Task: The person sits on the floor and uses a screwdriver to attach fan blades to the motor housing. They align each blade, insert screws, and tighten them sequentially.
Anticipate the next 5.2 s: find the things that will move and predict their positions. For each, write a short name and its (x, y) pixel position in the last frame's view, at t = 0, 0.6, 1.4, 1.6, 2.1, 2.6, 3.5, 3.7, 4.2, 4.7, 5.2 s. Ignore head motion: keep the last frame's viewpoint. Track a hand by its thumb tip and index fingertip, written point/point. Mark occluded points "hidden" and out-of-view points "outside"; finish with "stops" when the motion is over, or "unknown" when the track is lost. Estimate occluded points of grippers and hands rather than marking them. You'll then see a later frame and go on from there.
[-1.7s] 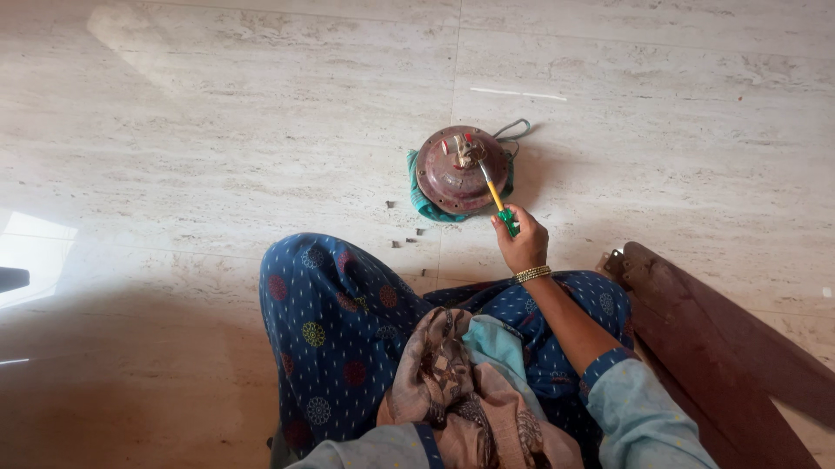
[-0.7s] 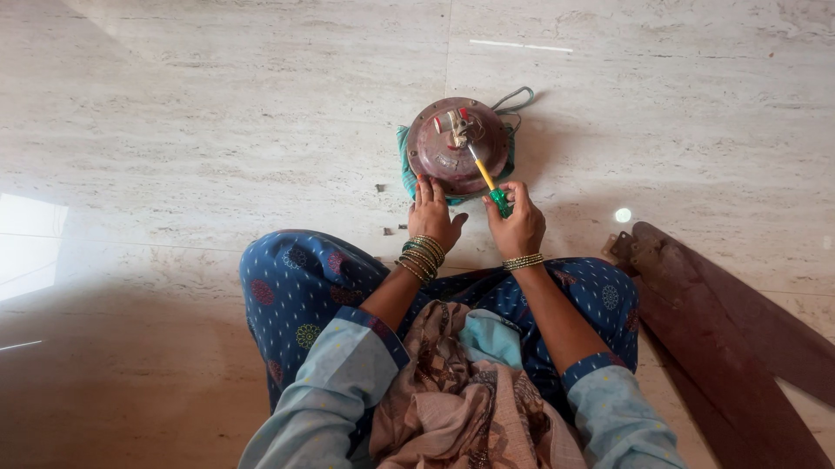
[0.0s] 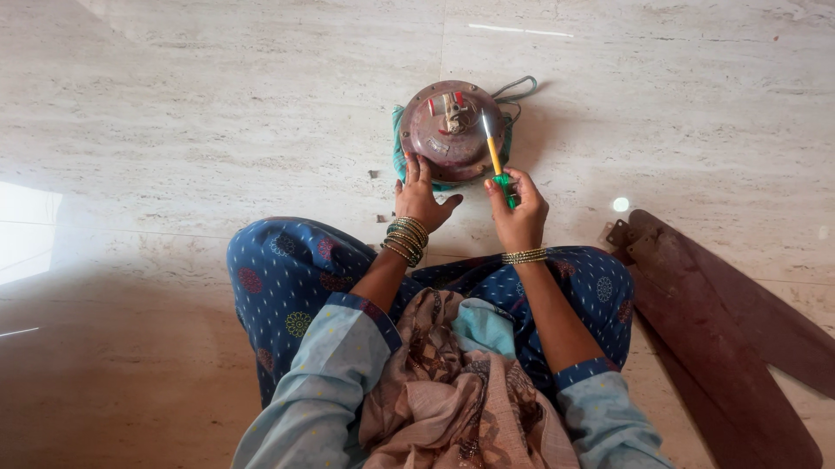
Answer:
screwdriver with green handle and yellow shaft: (496, 159) (483, 155) (488, 156) (487, 149) (480, 145) (488, 154) (474, 161) (478, 159) (473, 167) (478, 167) (461, 180)
teal cloth: (401, 159) (400, 141) (399, 139) (397, 139) (394, 141) (387, 142) stops
left hand: (461, 200)/(418, 156) (440, 177)/(416, 142) (438, 182)/(410, 135) stops
right hand: (489, 183)/(501, 173) (483, 174)/(488, 163) (486, 170)/(494, 158) (485, 168)/(494, 157) (480, 166)/(490, 147) (488, 178)/(499, 161) (475, 182)/(484, 165) (478, 179)/(488, 161) (473, 188)/(482, 172) (479, 188)/(488, 171) (464, 198)/(473, 183)

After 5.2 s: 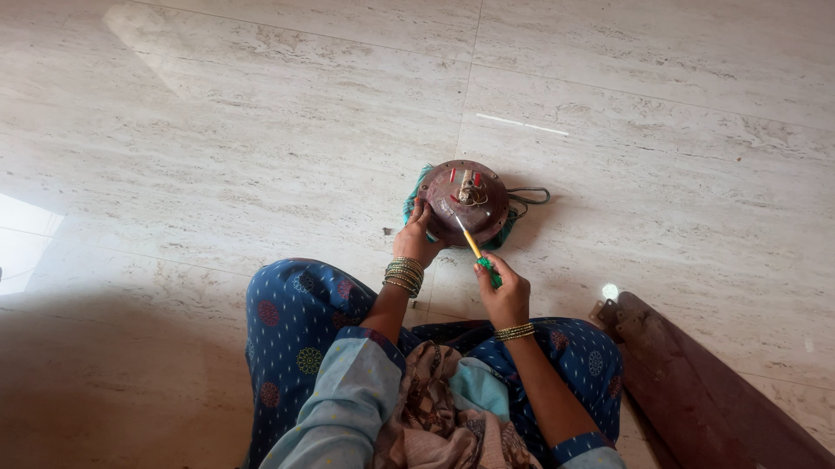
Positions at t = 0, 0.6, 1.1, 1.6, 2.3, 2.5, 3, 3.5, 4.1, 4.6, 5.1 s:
screwdriver with green handle and yellow shaft: (475, 249) (474, 240) (475, 238) (489, 232) (483, 237) (484, 237) (489, 237) (488, 238) (482, 255) (474, 257) (471, 251)
teal cloth: (411, 208) (410, 209) (409, 209) (411, 208) (412, 209) (412, 209) (413, 211) (411, 214) (409, 215) (412, 232) (412, 232)
left hand: (447, 245)/(427, 203) (446, 246)/(427, 203) (446, 244)/(426, 202) (448, 246)/(426, 203) (450, 247)/(427, 204) (450, 246)/(427, 203) (451, 247)/(426, 205) (453, 249)/(425, 208) (450, 250)/(427, 209) (456, 269)/(430, 219) (464, 273)/(442, 234)
right hand: (477, 266)/(485, 253) (477, 259)/(484, 245) (477, 257)/(485, 243) (488, 251)/(495, 236) (483, 255)/(490, 244) (484, 254)/(493, 243) (487, 253)/(495, 241) (486, 255)/(494, 244) (481, 272)/(488, 259) (473, 275)/(479, 264) (463, 268)/(475, 256)

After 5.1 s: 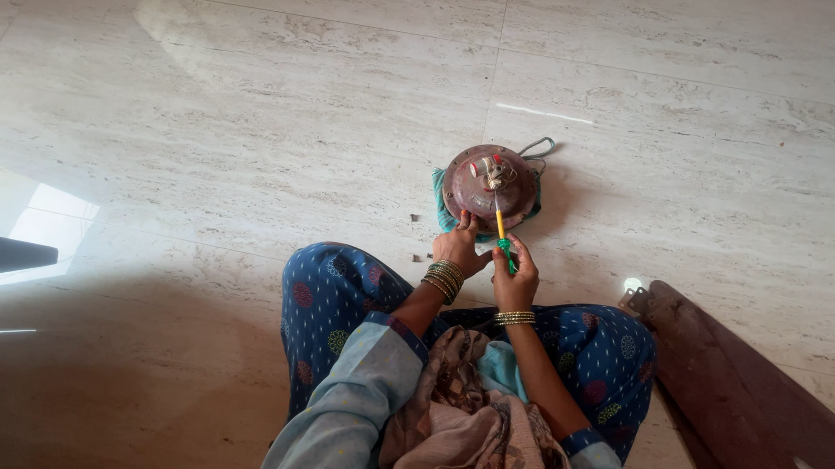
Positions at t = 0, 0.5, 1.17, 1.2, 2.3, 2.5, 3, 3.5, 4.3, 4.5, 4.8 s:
teal cloth: (445, 218) (459, 226) (469, 230) (468, 230) (436, 198) stops
left hand: (493, 253)/(471, 213) (448, 206)/(438, 189) (464, 218)/(440, 208) (465, 218)/(440, 208) (503, 219)/(505, 222) (505, 219)/(504, 222) (501, 221)/(504, 222) (500, 218)/(500, 223) stops
right hand: (495, 248)/(506, 235) (493, 253)/(505, 237) (494, 244)/(507, 228) (493, 244)/(507, 228) (505, 242)/(504, 229) (513, 239)/(503, 232) (498, 238)/(503, 229) stops

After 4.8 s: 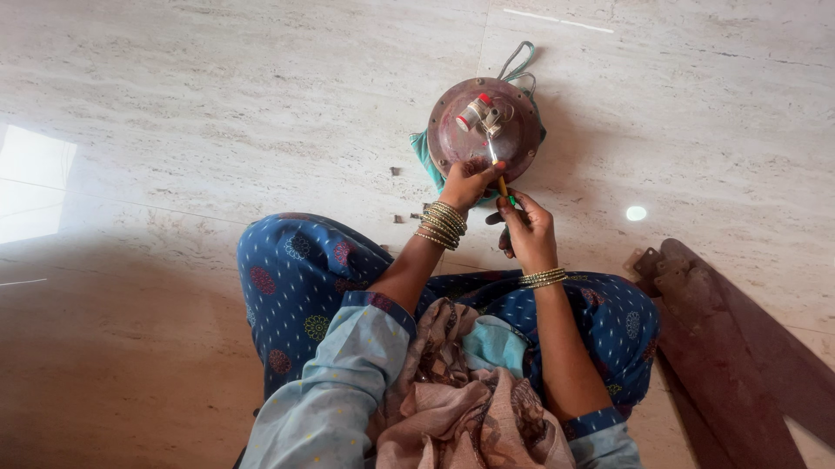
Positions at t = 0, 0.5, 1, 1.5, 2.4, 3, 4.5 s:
screwdriver with green handle and yellow shaft: (501, 181) (497, 184) (494, 182) (492, 184) (488, 185) (495, 186) (517, 175)
left hand: (502, 167)/(502, 173) (494, 163)/(504, 171) (494, 161)/(501, 165) (494, 161)/(497, 164) (488, 163)/(491, 166) (495, 163)/(496, 166) (494, 158)/(456, 127)
right hand: (500, 202)/(496, 193) (491, 208)/(498, 195) (489, 205)/(492, 195) (491, 202)/(487, 196) (483, 202)/(483, 194) (489, 200)/(487, 196) (512, 192)/(511, 186)

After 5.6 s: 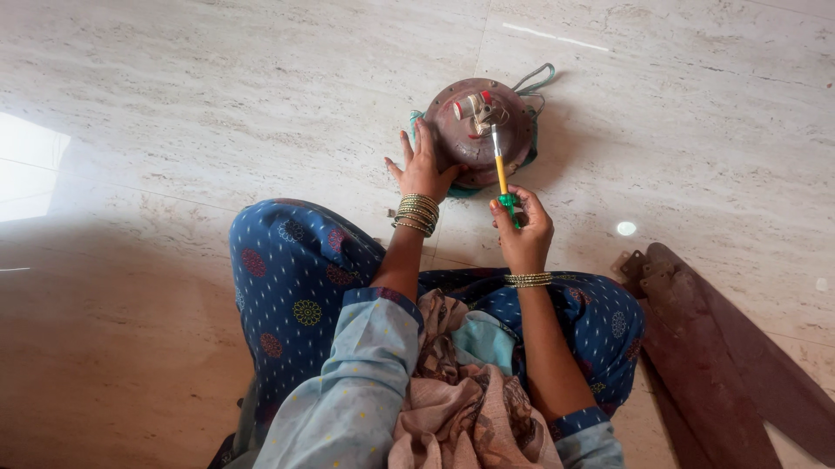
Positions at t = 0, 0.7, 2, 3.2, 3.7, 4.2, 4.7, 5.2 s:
screwdriver with green handle and yellow shaft: (502, 176) (495, 179) (424, 269) (438, 278) stops
round maroon fan motor housing: (479, 130) (481, 137) (486, 134) (486, 134) (486, 134) (486, 134) (486, 134) (498, 138)
maroon fan blade: (710, 365) (710, 365) (710, 365) (769, 407) (760, 403) (727, 321) (637, 276) (640, 274)
left hand: (466, 173)/(419, 117) (458, 172)/(428, 114) (414, 199)/(398, 179) (494, 248)/(480, 223) (552, 270)/(546, 252) (592, 240)/(575, 218) (449, 174)/(449, 180) (486, 179)/(481, 190)
right hand: (493, 203)/(506, 191) (488, 198)/(491, 185) (444, 266)/(431, 255) (673, 356)/(762, 318) (680, 365)/(730, 309) (633, 294)/(680, 221) (543, 256)/(568, 182) (544, 251)/(575, 178)

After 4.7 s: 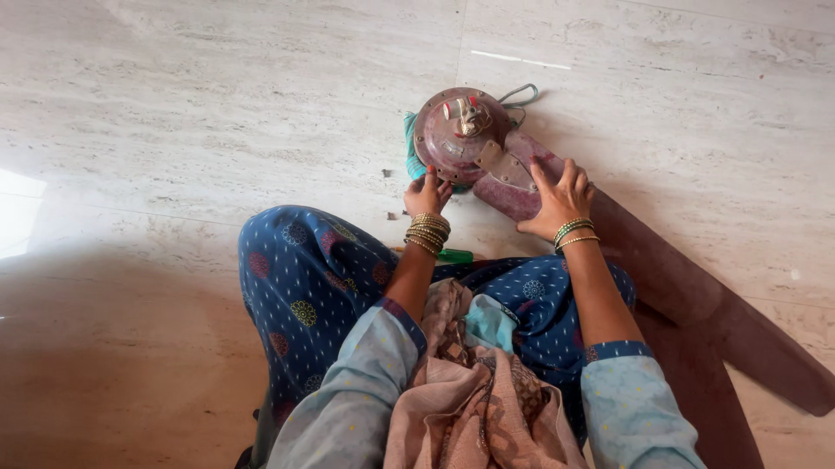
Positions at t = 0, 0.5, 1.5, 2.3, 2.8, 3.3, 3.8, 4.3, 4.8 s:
teal cloth: (416, 164) (429, 170) (443, 174) stops
small metal screw: (421, 242) (421, 242) (421, 242) (421, 242) (421, 242) (421, 242) (421, 242) (424, 235) (514, 177)
left hand: (428, 170)/(429, 176) (463, 173)/(459, 184) (474, 193)/(478, 197) (476, 195)/(481, 196) (469, 203)/(473, 202) (409, 193)/(406, 191) (478, 307)/(475, 292) (477, 306)/(470, 298) (486, 209)/(478, 207)
right hand: (520, 231)/(533, 160) (521, 228)/(540, 157) (523, 233)/(537, 166) (517, 234)/(534, 168) (508, 227)/(536, 169) (470, 229)/(480, 206) (451, 229)/(452, 217) (420, 236)/(425, 233) (521, 157)/(520, 152)

